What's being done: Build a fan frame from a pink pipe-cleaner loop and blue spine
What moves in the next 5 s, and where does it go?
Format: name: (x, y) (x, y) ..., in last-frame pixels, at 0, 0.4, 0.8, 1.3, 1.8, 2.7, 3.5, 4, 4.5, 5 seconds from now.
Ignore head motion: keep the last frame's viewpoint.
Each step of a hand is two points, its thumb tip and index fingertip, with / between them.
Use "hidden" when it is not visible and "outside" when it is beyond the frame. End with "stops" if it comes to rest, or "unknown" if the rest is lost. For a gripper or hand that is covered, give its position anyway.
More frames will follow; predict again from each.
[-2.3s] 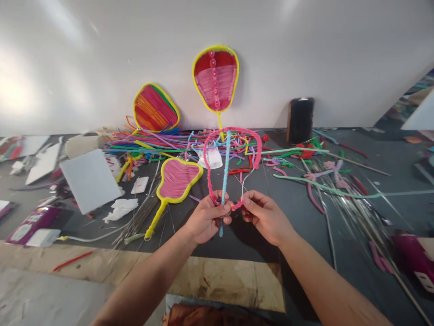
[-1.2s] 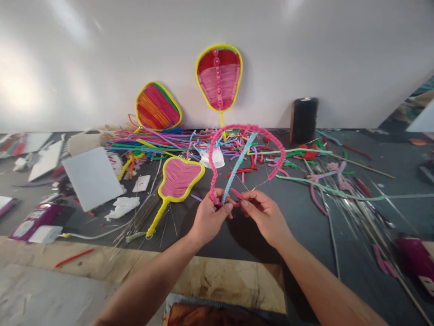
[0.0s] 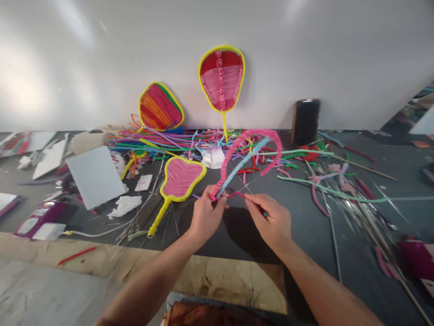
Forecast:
pink pipe-cleaner loop with blue spine: (244, 162) (227, 164) (240, 167) (235, 161) (245, 164) (269, 187) (238, 162) (238, 167) (231, 163) (260, 172)
left hand: (225, 197)/(224, 195) (233, 200)/(225, 194) (240, 210)/(231, 202) (228, 198)/(226, 196) (236, 205)/(231, 201) (226, 205)/(233, 201) (229, 198)/(226, 197) (239, 207)/(230, 200) (235, 201)/(227, 197) (229, 203)/(230, 200)
right hand: (248, 202)/(243, 200) (254, 192)/(251, 193) (248, 201)/(247, 203) (249, 194)/(246, 190) (244, 200)/(245, 201) (247, 202)/(241, 200) (247, 196)/(248, 200) (254, 197)/(254, 198) (255, 192)/(254, 193) (246, 196)/(245, 195)

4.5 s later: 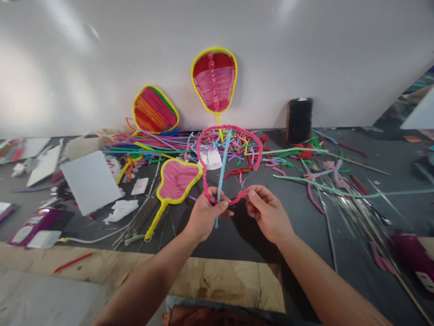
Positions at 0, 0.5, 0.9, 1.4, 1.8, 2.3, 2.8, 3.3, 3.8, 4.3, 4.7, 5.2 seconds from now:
pink pipe-cleaner loop with blue spine: (226, 164) (255, 172) (241, 163) (261, 183) (283, 205) (239, 163) (232, 163) (241, 167) (244, 163) (270, 188) (244, 164) (247, 168)
left hand: (231, 202)/(223, 198) (225, 204)/(226, 201) (232, 205)/(228, 202) (221, 203)/(226, 200) (225, 212)/(236, 208) (226, 200)/(221, 197) (231, 204)/(222, 198) (237, 208)/(228, 201) (225, 200)/(223, 198) (225, 210)/(232, 207) (225, 201)/(224, 199) (227, 202)/(226, 199)
right hand: (250, 192)/(250, 193) (242, 197)/(241, 196) (242, 199)/(242, 200) (247, 197)/(244, 194) (242, 202)/(239, 194) (241, 199)/(238, 197) (247, 194)/(252, 194) (248, 197)/(247, 194) (245, 196)/(241, 190) (243, 198)/(244, 201) (244, 196)/(246, 195) (243, 196)/(243, 192)

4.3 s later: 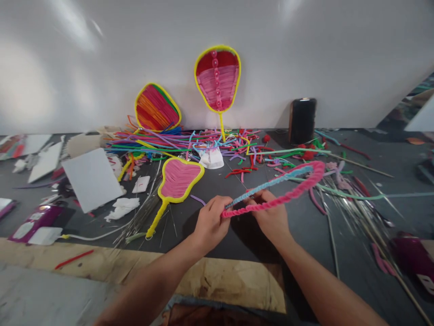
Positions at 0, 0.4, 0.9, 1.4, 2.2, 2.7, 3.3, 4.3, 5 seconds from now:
pink pipe-cleaner loop with blue spine: (273, 187) (247, 164) (250, 167) (255, 168) (236, 160) (275, 190) (227, 164) (209, 165) (205, 165)
left hand: (227, 209)/(234, 206) (227, 201)/(226, 198) (229, 201)/(228, 198) (233, 205)/(229, 201) (229, 200)/(223, 196) (227, 210)/(236, 206) (231, 198)/(223, 194) (213, 181)/(210, 182) (212, 182)/(208, 185)
right hand: (245, 197)/(246, 201) (246, 195)/(248, 194) (245, 195)/(245, 191) (245, 195)/(248, 196) (254, 189)/(250, 191) (244, 197)/(247, 200) (255, 186)/(249, 186) (241, 200)/(237, 197) (265, 146)/(266, 147)

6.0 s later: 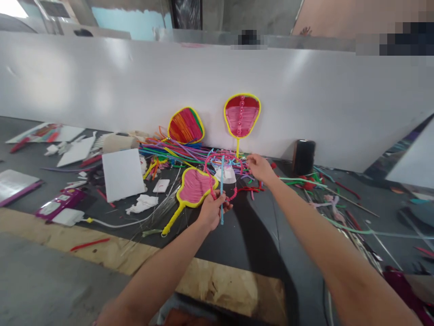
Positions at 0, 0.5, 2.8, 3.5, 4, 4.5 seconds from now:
pink pipe-cleaner loop with blue spine: (222, 177) (237, 179) (236, 182) (201, 171) (203, 172) (209, 175)
left hand: (229, 193)/(224, 194) (237, 196)/(231, 194) (238, 197)/(232, 197) (217, 187)/(213, 193) (217, 187)/(215, 193) (222, 189)/(217, 192)
right hand: (249, 161)/(244, 162) (266, 210)/(260, 206) (336, 165)/(335, 166) (228, 163)/(229, 159) (229, 158)/(230, 159) (256, 171)/(257, 175)

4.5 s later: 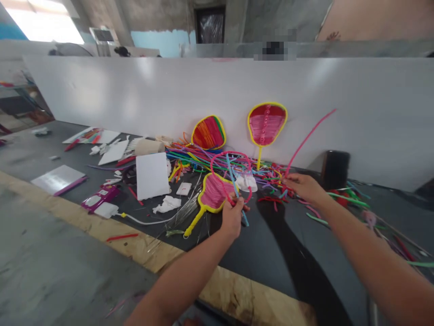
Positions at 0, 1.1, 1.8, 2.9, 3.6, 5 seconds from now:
pink pipe-cleaner loop with blue spine: (233, 179) (277, 196) (286, 197) (288, 197) (289, 209) (285, 207)
long pink pipe cleaner: (307, 138) (348, 213) (328, 189) (354, 190) (336, 202) (295, 180)
left hand: (246, 195)/(240, 197) (281, 235)/(276, 214) (281, 238)/(281, 220) (281, 237)/(279, 220) (263, 205)/(255, 215) (280, 213)/(275, 214)
right hand: (282, 179)/(283, 183) (313, 218)/(309, 216) (299, 224)/(293, 226) (299, 224)/(294, 223) (304, 223)/(302, 231) (295, 229)/(289, 233)

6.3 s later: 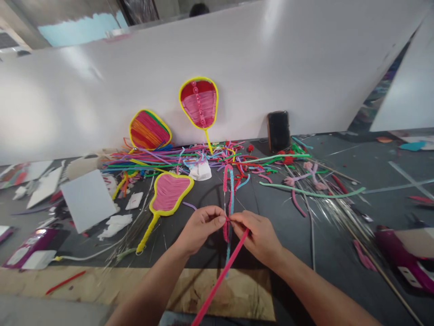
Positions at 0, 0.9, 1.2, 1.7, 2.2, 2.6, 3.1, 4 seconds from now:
pink pipe-cleaner loop with blue spine: (229, 203) (229, 201) (227, 204) (228, 208) (227, 200) (235, 205) (237, 229) (257, 219)
long pink pipe cleaner: (224, 273) (233, 269) (236, 267) (261, 203) (268, 204) (285, 158) (317, 177) (312, 134)
left hand: (229, 217)/(225, 221) (228, 223)/(226, 228) (229, 220)/(225, 222) (228, 222)/(227, 222) (229, 219)/(231, 220) (218, 204)/(220, 197) (218, 194)/(221, 184) (217, 199)/(224, 192)
right hand: (234, 224)/(226, 222) (231, 223)/(230, 229) (230, 223)/(233, 230) (231, 222)/(234, 226) (233, 214)/(235, 219) (247, 198)/(246, 207) (252, 213)/(259, 227) (273, 184)/(270, 182)

